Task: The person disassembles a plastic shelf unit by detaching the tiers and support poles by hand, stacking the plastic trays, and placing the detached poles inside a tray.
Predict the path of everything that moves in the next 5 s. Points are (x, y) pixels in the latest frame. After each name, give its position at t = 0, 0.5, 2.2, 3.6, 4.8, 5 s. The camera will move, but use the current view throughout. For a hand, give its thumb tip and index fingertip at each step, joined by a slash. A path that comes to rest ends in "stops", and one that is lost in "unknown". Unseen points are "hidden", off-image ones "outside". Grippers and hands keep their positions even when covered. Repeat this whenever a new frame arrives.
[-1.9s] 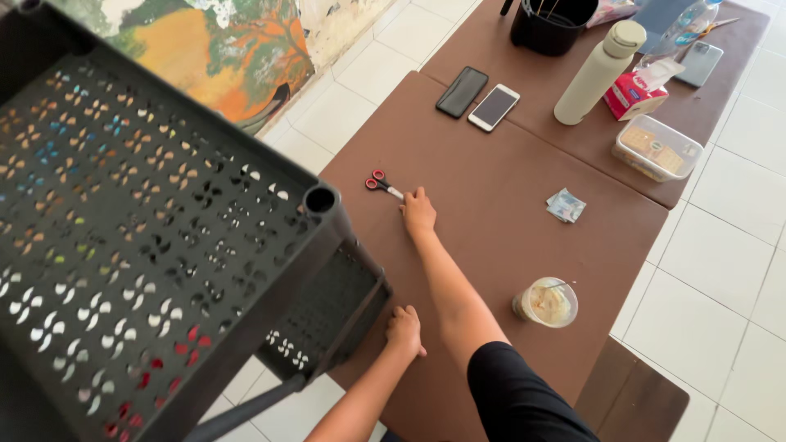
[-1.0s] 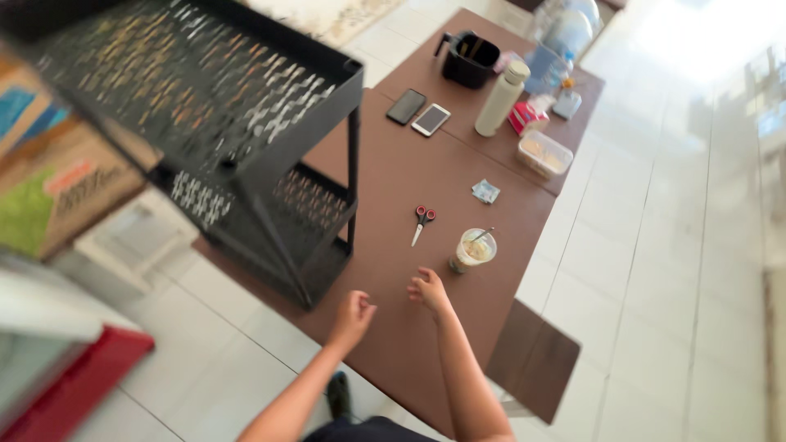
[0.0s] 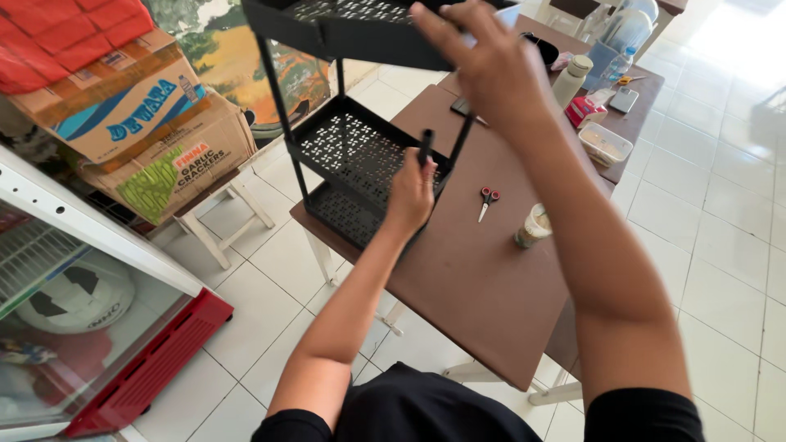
black perforated plastic tray: (368, 22) (346, 35) (362, 30) (362, 30) (376, 33) (377, 37)
black plastic shelf unit: (365, 166) (382, 161) (366, 167) (371, 167) (377, 182) (381, 183)
black support pole: (424, 160) (410, 173) stops
black support pole: (273, 86) (265, 58) (266, 62) (276, 88) stops
left hand: (427, 159)/(424, 159) (300, 95)/(266, 70) (285, 86)/(261, 71) (358, 97)/(339, 91) (369, 36)/(366, 25) (368, 34)/(366, 25)
right hand: (466, 63)/(411, 22) (392, 71)/(352, 12) outside (482, 93)/(538, 13) (483, 76)/(495, 45) (495, 100)/(490, 54)

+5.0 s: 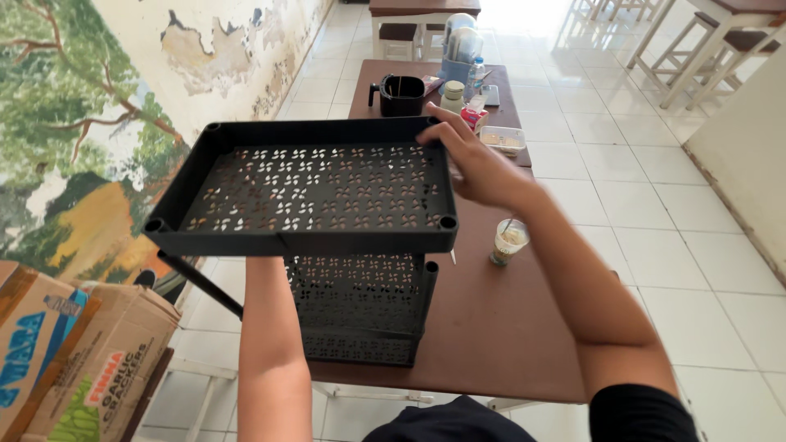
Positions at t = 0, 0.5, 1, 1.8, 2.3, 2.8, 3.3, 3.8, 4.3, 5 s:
black perforated plastic tray: (313, 187) (329, 191) (340, 194) (334, 198) (407, 99) (460, 27) (398, 193) (381, 208) stops
black plastic shelf unit: (356, 295) (362, 300) (379, 303) (372, 304) (363, 285) (360, 281) (360, 281) (360, 281) (356, 272) (357, 269)
black support pole: (428, 202) (428, 202) (428, 202) (428, 202) (428, 202) (428, 202) (428, 202) (428, 202) (441, 188) (450, 183)
black support pole: (425, 298) (425, 298) (425, 298) (425, 298) (425, 298) (425, 298) (425, 298) (425, 298) (439, 287) (439, 293)
left hand: (266, 171)/(255, 163) (267, 179)/(257, 173) (273, 184)/(267, 180) (236, 183)/(239, 179) (224, 151)/(248, 161) (292, 206)/(247, 187) (324, 285)/(313, 272) (344, 293)/(339, 281) (450, 304)/(434, 282) (451, 295)/(446, 309)
right hand: (452, 180)/(427, 146) (293, 137)/(303, 121) (281, 133)/(297, 134) (238, 141)/(237, 131) unknown

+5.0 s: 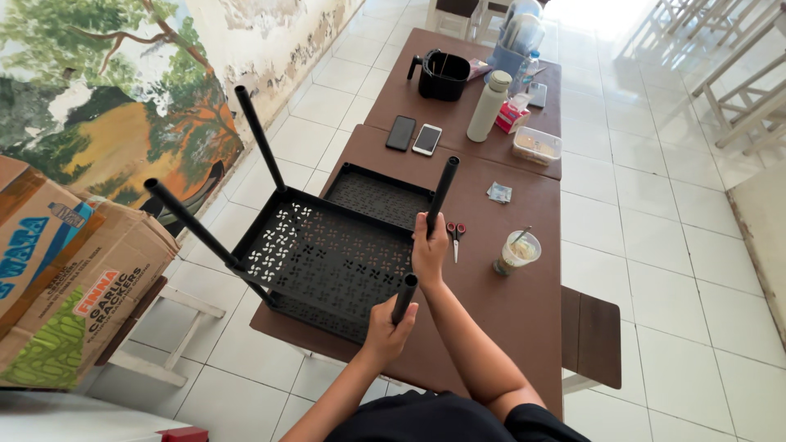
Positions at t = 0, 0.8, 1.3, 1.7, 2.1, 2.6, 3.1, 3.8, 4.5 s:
black support pole: (440, 199) (440, 196) (447, 193) (440, 189) (483, 251) (455, 225) (377, 194) stops
black support pole: (403, 302) (402, 304) (410, 302) (407, 304) (412, 294) (412, 294) (412, 294) (427, 295) (436, 295)
left hand: (415, 306)/(407, 317) (412, 309)/(406, 320) (415, 308)/(412, 313) (415, 312)/(410, 316) (414, 318)/(397, 296) (410, 338)/(389, 285) (405, 335)/(390, 294) (398, 332)/(385, 313) (390, 324)/(381, 303)
right hand: (421, 215)/(419, 225) (419, 211)/(421, 232) (420, 216)/(422, 220) (425, 207)/(443, 223) (447, 253)/(432, 252) (461, 250)/(462, 243) (445, 218)/(445, 201) (396, 294)/(403, 318) (408, 292)/(407, 319)

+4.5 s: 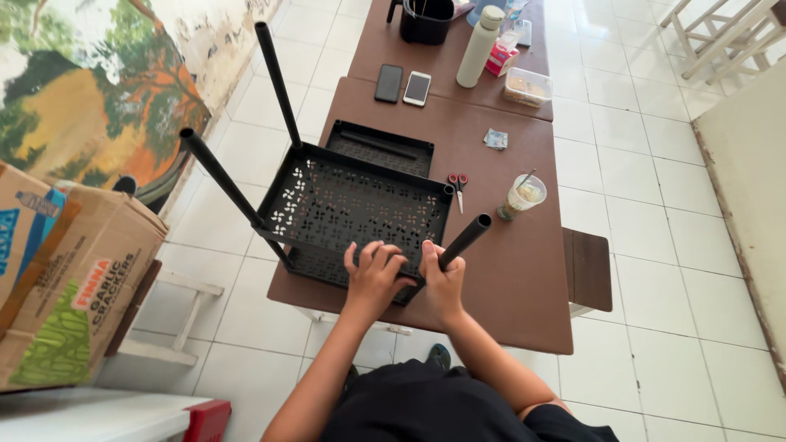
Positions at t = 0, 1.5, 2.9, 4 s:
black plastic shelf unit: (356, 212) (353, 218) (355, 213) (369, 225)
black support pole: (457, 247) (466, 236) (465, 187) (347, 163)
left hand: (412, 280)/(402, 260) (415, 280)/(399, 265) (380, 260)/(370, 240) (270, 179)/(270, 176)
right hand: (428, 246)/(429, 273) (441, 244)/(434, 259) (474, 220)/(474, 208) (466, 258)/(462, 259)

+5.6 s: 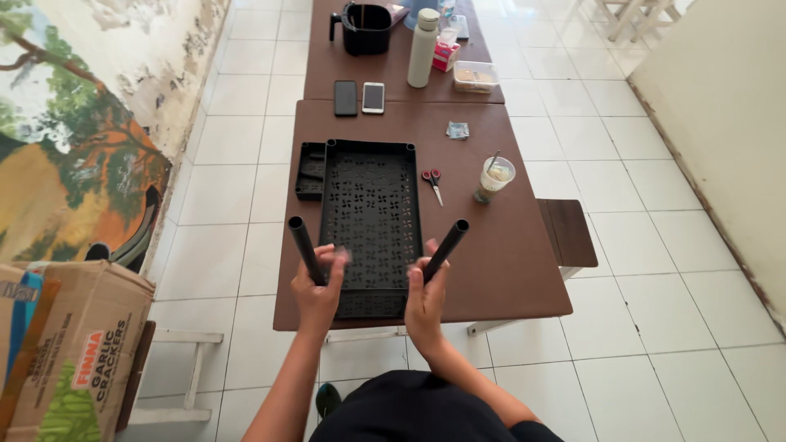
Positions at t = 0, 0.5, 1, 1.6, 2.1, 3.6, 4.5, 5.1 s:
black support pole: (442, 253) (450, 247) (452, 250) (451, 251) (456, 246) (455, 247) (455, 227) (459, 233)
left hand: (343, 263)/(329, 248) (330, 257)/(334, 272) (333, 258)/(336, 271) (332, 257)/(334, 272) (334, 257)/(335, 270) stops
right hand: (423, 266)/(427, 249) (419, 264)/(439, 276) (430, 262)/(429, 262) (422, 271)/(426, 271) (433, 246)/(439, 270) (424, 259)/(433, 258) (430, 235)/(435, 258) (430, 244)/(431, 245)

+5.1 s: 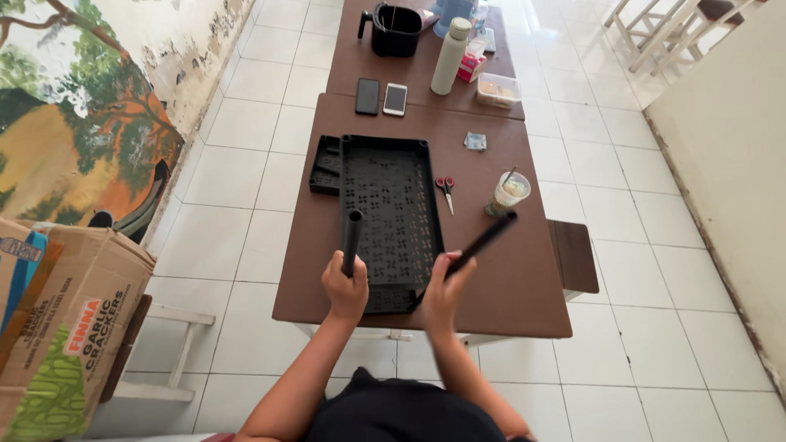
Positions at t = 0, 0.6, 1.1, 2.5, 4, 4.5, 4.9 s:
black plastic shelf unit: (388, 217) (381, 217) (369, 217) (354, 217) (347, 201) (362, 209) (357, 210)
black support pole: (476, 247) (480, 236) (479, 222) (474, 206) (428, 190) hidden hidden
left hand: (356, 254)/(351, 270) (358, 259)/(354, 273) (361, 266)/(355, 277) (368, 274)/(361, 281) (329, 258)/(323, 242) (319, 237)/(336, 237) (361, 246)/(356, 237)
right hand: (445, 256)/(445, 256) (439, 258)/(440, 254) (443, 236)/(454, 257) (443, 216)/(446, 240) (446, 220)/(441, 207) (425, 171)/(420, 154) (454, 238)/(450, 201)

